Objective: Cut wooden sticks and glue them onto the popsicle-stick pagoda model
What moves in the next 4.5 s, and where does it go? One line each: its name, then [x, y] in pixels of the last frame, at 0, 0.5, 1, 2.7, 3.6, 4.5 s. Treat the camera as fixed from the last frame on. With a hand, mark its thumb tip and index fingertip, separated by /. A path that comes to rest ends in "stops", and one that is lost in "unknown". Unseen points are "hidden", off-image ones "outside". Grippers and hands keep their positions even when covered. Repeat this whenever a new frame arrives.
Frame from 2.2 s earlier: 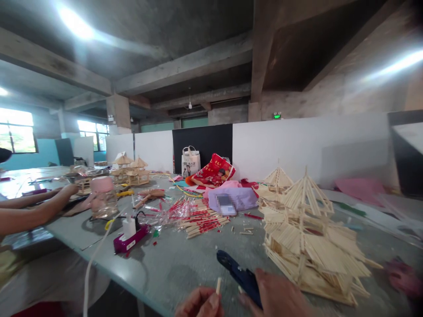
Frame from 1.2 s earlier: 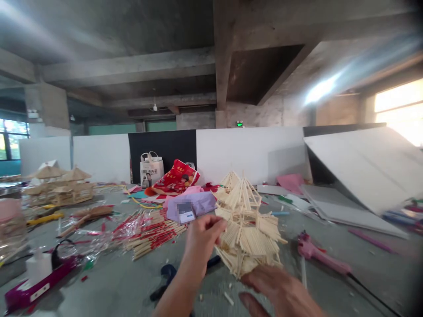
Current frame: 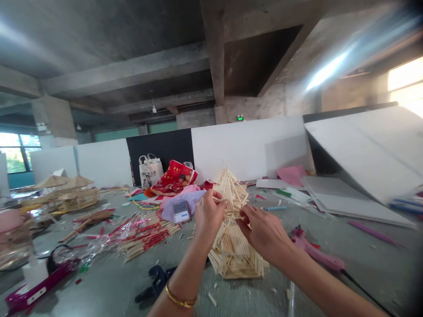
short wooden stick: [218, 199] [219, 199] [218, 199] [222, 213] [217, 206] [211, 209]
pink hot glue gun: [313, 250] [313, 250] [301, 238] [295, 221] hidden [266, 199]
left hand: [226, 201]/[221, 199] [227, 201]/[222, 199] [227, 201]/[222, 199] [221, 212]/[223, 212] [214, 209]/[218, 210] [209, 211]/[212, 211]
right hand: [243, 219]/[243, 219] [248, 226]/[247, 225] [291, 237]/[295, 241] [271, 244]/[268, 230] unknown

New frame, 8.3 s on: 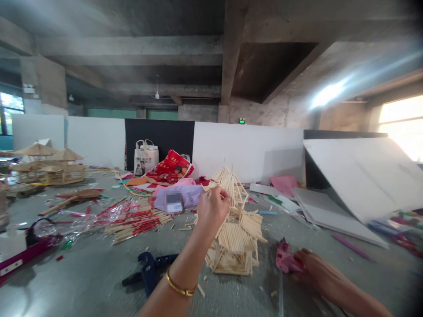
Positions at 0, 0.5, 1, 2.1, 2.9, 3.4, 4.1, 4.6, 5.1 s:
pink hot glue gun: [288, 259] [288, 260] [289, 261] [296, 267] stops
left hand: [228, 198]/[228, 199] [228, 198]/[228, 198] [226, 202]/[229, 196] [221, 212]/[224, 204] [192, 223]/[198, 217] [189, 219]/[195, 215] [182, 221]/[189, 219] stops
right hand: [298, 273]/[297, 270] [298, 272]/[295, 268] [299, 271]/[296, 266] [256, 211]/[250, 204] [227, 183]/[229, 187] [231, 187]/[242, 198] [234, 191]/[239, 198] [240, 192]/[241, 198] [234, 191]/[232, 193]

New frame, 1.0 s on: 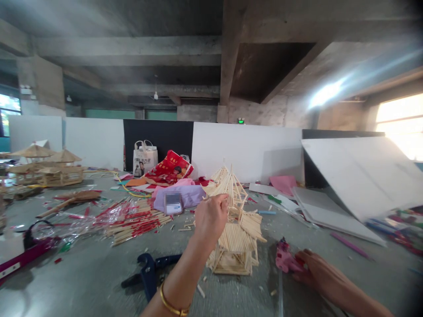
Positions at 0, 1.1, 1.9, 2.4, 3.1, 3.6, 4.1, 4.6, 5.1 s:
pink hot glue gun: [288, 260] [295, 266] stops
left hand: [226, 202]/[229, 195] [221, 212]/[224, 204] [191, 223]/[197, 218] [188, 219]/[195, 216] [181, 221]/[188, 219] [182, 222]/[188, 219] stops
right hand: [298, 270]/[295, 265] [255, 210]/[249, 204] [226, 183]/[228, 187] [230, 187]/[242, 198] [233, 191]/[238, 198] [239, 192]/[240, 197] [233, 191]/[231, 193] [269, 142]/[271, 145] [321, 217]/[323, 230]

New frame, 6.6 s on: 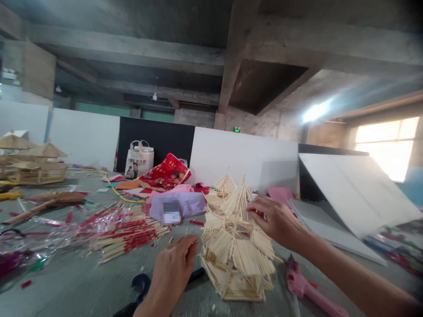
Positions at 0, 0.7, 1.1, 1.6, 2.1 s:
right hand: [253, 210]/[248, 213] [253, 198]/[257, 206] [252, 195]/[247, 197] [253, 203]/[255, 210] [251, 226]/[261, 248]

